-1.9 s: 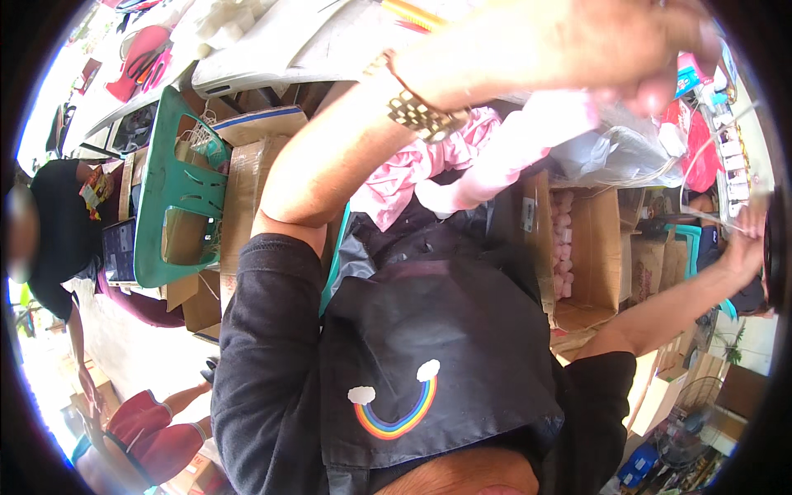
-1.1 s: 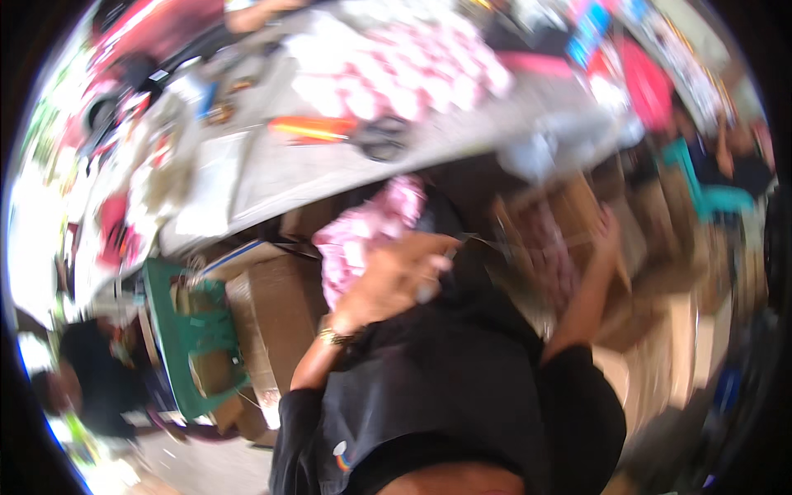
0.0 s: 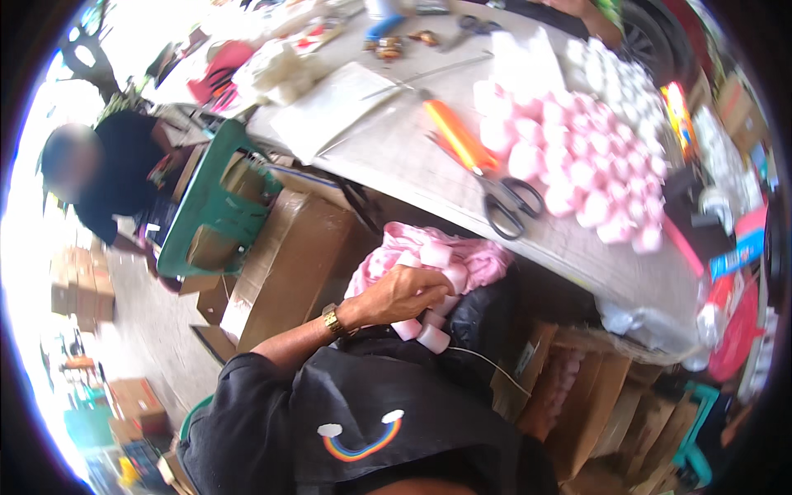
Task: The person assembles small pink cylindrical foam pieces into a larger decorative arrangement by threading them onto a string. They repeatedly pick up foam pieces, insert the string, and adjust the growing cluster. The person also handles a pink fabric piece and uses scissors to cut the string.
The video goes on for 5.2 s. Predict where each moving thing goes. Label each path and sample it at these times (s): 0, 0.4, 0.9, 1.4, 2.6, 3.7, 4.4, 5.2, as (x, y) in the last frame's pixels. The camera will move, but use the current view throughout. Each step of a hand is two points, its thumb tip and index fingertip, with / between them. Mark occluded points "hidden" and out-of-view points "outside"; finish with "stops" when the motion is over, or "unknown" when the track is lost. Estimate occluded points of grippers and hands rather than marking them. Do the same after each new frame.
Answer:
pink cloth: (427, 257) (421, 267) (441, 271) (398, 293) (401, 297) (384, 267) (383, 282) (392, 262)
string of pink cylinders: (431, 297) (401, 306) stops
pink foam cylinder: hidden (585, 360) (559, 335) (513, 326) (435, 301) (426, 249) (398, 269) (408, 273)
left hand: (441, 290)/(444, 291) (379, 228)/(385, 221) (421, 243)/(421, 229) (434, 253)/(434, 258) (409, 308)/(422, 287) (410, 263)/(412, 237) (406, 248)/(405, 262) (429, 261)/(430, 257)
right hand: (558, 365)/(560, 366) (589, 365)/(583, 368) (574, 344)/(549, 331) (521, 335)/(505, 316) (434, 330)/(461, 247) (404, 245)/(413, 241) (417, 263)/(430, 249) (389, 296)/(406, 240)

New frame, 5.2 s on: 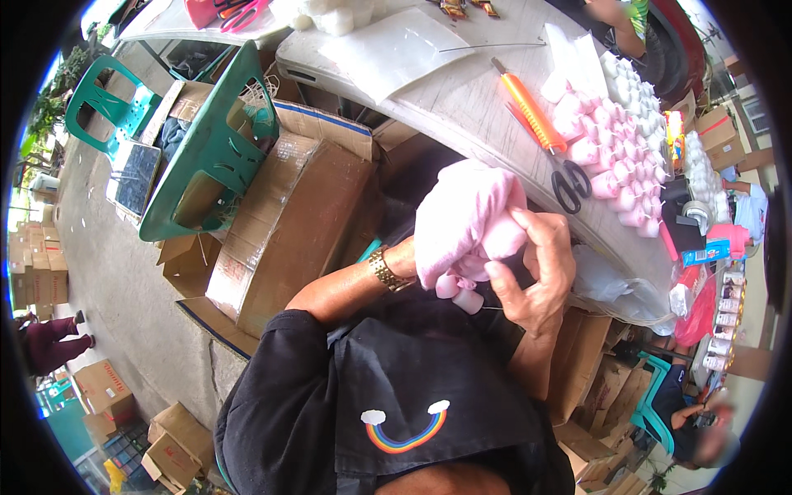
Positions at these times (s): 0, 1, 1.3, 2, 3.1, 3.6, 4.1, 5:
pink cloth: (464, 223) (492, 122) (456, 101) stops
string of pink cylinders: (460, 295) (460, 295) (460, 295) (460, 295) (460, 295) (471, 287) (472, 286) (469, 274)
pink foam cylinder: (502, 238) (545, 249) (531, 230) (491, 235) (486, 192) (494, 201) (497, 203) (485, 184)
left hand: (517, 227)/(510, 222) (486, 45)/(485, 32) (511, 122)/(532, 81) (515, 242)/(522, 211) (461, 157)/(512, 169) (468, 168)/(533, 185) (471, 172)/(534, 184) (466, 170)/(511, 166)
right hand: (490, 259)/(520, 208) (558, 246)/(548, 225) (540, 232)/(539, 216) (580, 246)/(572, 185) (519, 225)/(528, 219) (511, 224)/(517, 219) (509, 222)/(515, 217) (507, 221)/(512, 205)

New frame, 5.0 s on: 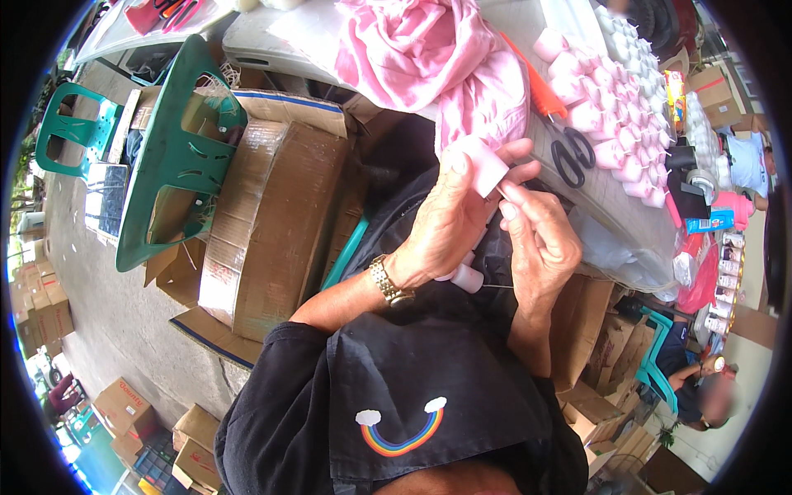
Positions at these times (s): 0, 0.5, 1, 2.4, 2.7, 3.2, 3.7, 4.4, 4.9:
string of pink cylinders: (465, 270) (468, 255) (468, 263) (458, 248) (482, 263) (471, 256) (476, 250) (488, 254) (491, 256)
pink foam cylinder: (478, 166) (481, 172) (491, 182) (508, 334) (516, 281) (511, 309) (511, 309) (511, 309) (504, 326)
left hand: (454, 152)/(506, 138) (466, 173)/(499, 139) (494, 187)/(500, 148) (522, 343)/(534, 334) (500, 283)/(512, 265) (497, 274)/(499, 274) (500, 270)/(498, 273) (507, 272)/(506, 273) (488, 206)/(496, 181)
right hand: (504, 203)/(510, 185) (508, 209)/(514, 186) (510, 214)/(520, 192) (669, 433)/(668, 434) (540, 295)/(544, 294) (524, 284)/(527, 285) (524, 278)/(524, 281) (555, 274)/(544, 271) (680, 306)/(667, 280)

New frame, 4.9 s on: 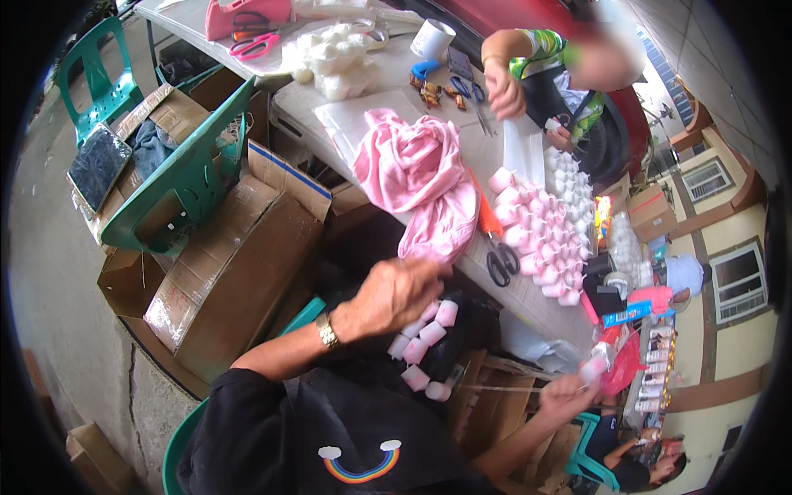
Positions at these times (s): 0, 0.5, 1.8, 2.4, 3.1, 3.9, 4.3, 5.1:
pink cloth: (418, 179) (426, 182) (372, 285) (360, 272) (369, 286) (372, 289) (400, 292) (400, 294)
string of pink cylinders: (423, 346) (422, 345) hidden (414, 339) (398, 336) (384, 340) stops
pink foam cylinder: (438, 391) (436, 401) hidden (368, 356) hidden hidden (324, 308) (324, 308)
pink foam cylinder: (594, 369) hidden hidden hidden (431, 270) (418, 277) hidden hidden
left hand: (435, 292)/(443, 274) (410, 205)/(414, 195) (395, 285)/(397, 277) (396, 282)/(401, 286) (415, 313)/(415, 254) (407, 298)/(406, 254) (411, 318)/(416, 277) (419, 310)/(413, 283)

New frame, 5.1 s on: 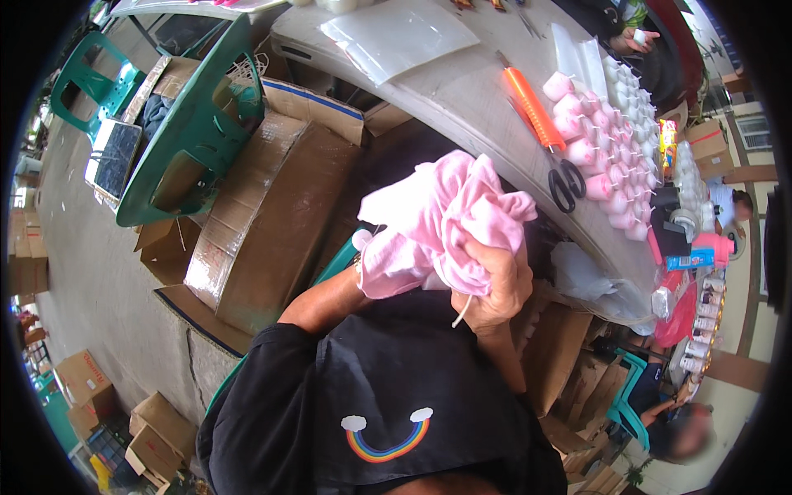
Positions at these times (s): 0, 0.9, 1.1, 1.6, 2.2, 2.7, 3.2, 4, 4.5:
pink cloth: (443, 225) (425, 207) (431, 211) (469, 221) (575, 52) (446, 78) stops
string of pink cylinders: (427, 285) (427, 285) (427, 285) (451, 289) (462, 278) (459, 276) (493, 260) (446, 289) (457, 265)
pink foam cylinder: (361, 239) (361, 239) (361, 239) (361, 239) (361, 239) (361, 239) (502, 279) (452, 289) (452, 289)
pink foam cylinder: hidden (437, 192) (442, 194) (538, 237) (625, 272) (609, 259) (706, 356) (500, 228) (472, 198)
left hand: (469, 242)/(462, 208) (471, 178)/(451, 178) (481, 187)/(463, 183) (528, 245)/(520, 224) (593, 78)/(599, 64) (511, 115)/(525, 80) (497, 293)/(500, 290) (490, 217)/(509, 215) (460, 188)/(482, 183)
right hand: (453, 243)/(471, 232) (484, 249)/(496, 218) (507, 282)/(528, 222) (534, 258)/(551, 211) (647, 286)/(630, 241) (636, 275)/(617, 231) (711, 365)/(697, 350) (510, 256)/(533, 209) (512, 232)/(509, 206)

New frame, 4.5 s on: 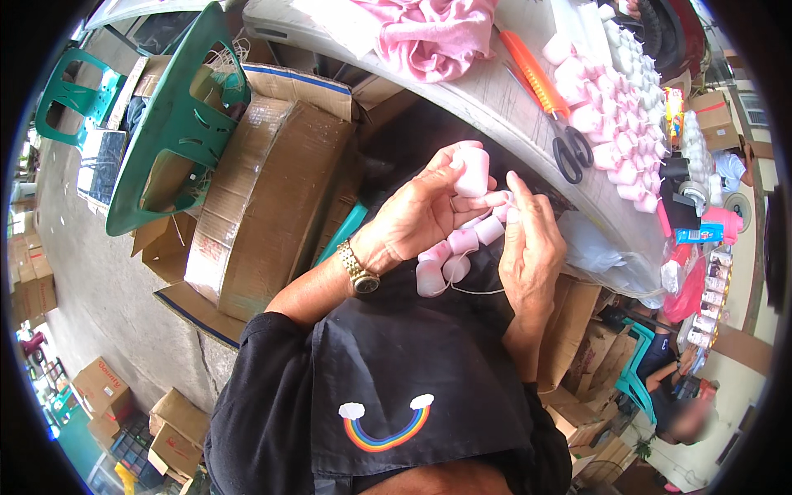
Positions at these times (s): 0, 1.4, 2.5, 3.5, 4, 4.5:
string of pink cylinders: (458, 245) (453, 234) (449, 242) (463, 262) (505, 230) (563, 374)
pink foam cylinder: (470, 171) (468, 172) (481, 186) (486, 230) (477, 283) (546, 259)
left hand: (457, 161)/(481, 154) (458, 175)/(462, 144) (483, 199)/(470, 146) (484, 254)/(505, 187) (490, 299)/(482, 285) (605, 230)/(591, 253)
right hand: (516, 207)/(512, 178) (503, 210)/(500, 190) (499, 210)/(504, 204) (570, 210)/(557, 203) unknown

